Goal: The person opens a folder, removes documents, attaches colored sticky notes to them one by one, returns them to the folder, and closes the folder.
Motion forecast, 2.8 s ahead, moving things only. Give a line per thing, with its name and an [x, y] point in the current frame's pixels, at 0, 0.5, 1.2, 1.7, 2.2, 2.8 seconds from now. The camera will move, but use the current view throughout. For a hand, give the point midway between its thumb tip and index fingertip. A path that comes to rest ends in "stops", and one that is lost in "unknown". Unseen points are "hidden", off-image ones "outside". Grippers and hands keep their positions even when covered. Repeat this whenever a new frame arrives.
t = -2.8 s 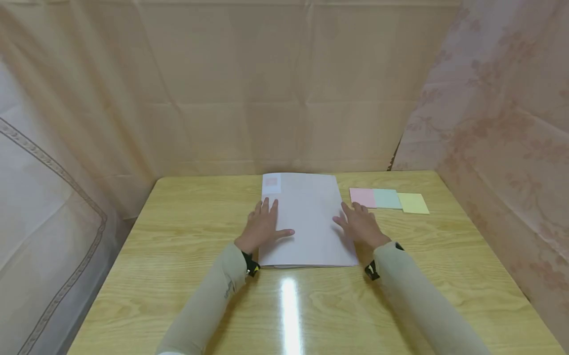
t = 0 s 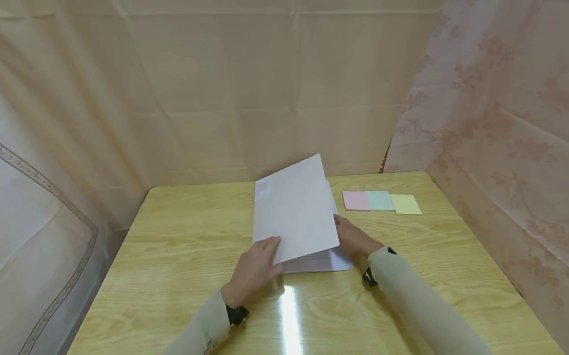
white folder with metal clip: [293, 214] [274, 210] [250, 219] [249, 222] [253, 228] [253, 228]
left hand: [281, 251] [261, 243] [199, 218] [165, 222] [176, 245] [197, 235]

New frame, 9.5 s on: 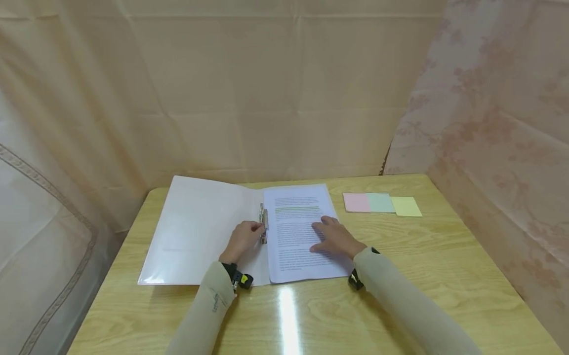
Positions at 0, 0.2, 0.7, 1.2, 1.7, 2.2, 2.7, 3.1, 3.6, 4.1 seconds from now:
left hand: [265, 228] [266, 232] [270, 237] [274, 237] [274, 241] [275, 241] [274, 240] [257, 230] [209, 215] [175, 226]
right hand: [312, 237] [314, 233] [330, 224] [332, 219] [337, 220] [336, 225] stops

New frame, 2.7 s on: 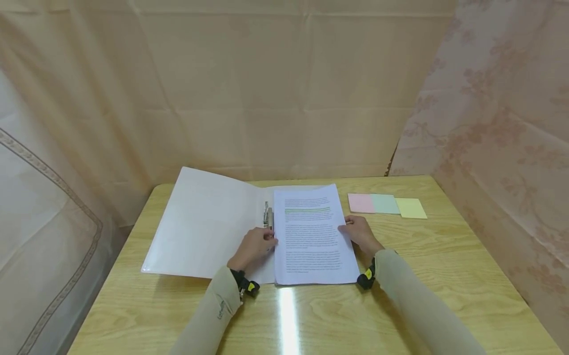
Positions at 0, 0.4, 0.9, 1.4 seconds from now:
left hand: [277, 239] [261, 228] [214, 211] [179, 222]

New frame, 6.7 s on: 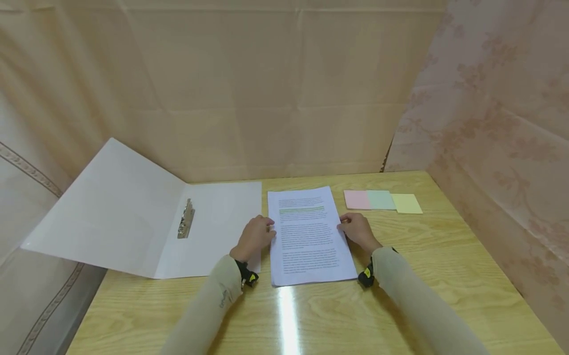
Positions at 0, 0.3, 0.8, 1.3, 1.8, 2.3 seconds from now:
right hand: [339, 223] [341, 224] [341, 225] [341, 224] [350, 211] [358, 200]

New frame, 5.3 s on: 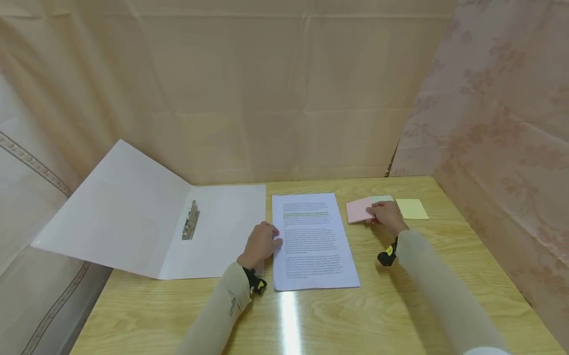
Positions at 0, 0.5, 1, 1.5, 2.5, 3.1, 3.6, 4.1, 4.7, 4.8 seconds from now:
pink sticky note pad: [360, 210] [352, 213] [339, 219] [321, 225] [304, 234] [301, 237] stops
left hand: [279, 239] [279, 233] [282, 230] [290, 230] [294, 229] stops
right hand: [369, 208] [361, 211] [349, 215] [332, 221] [315, 230] [311, 231] [301, 242] [299, 244] [303, 243] [304, 241]

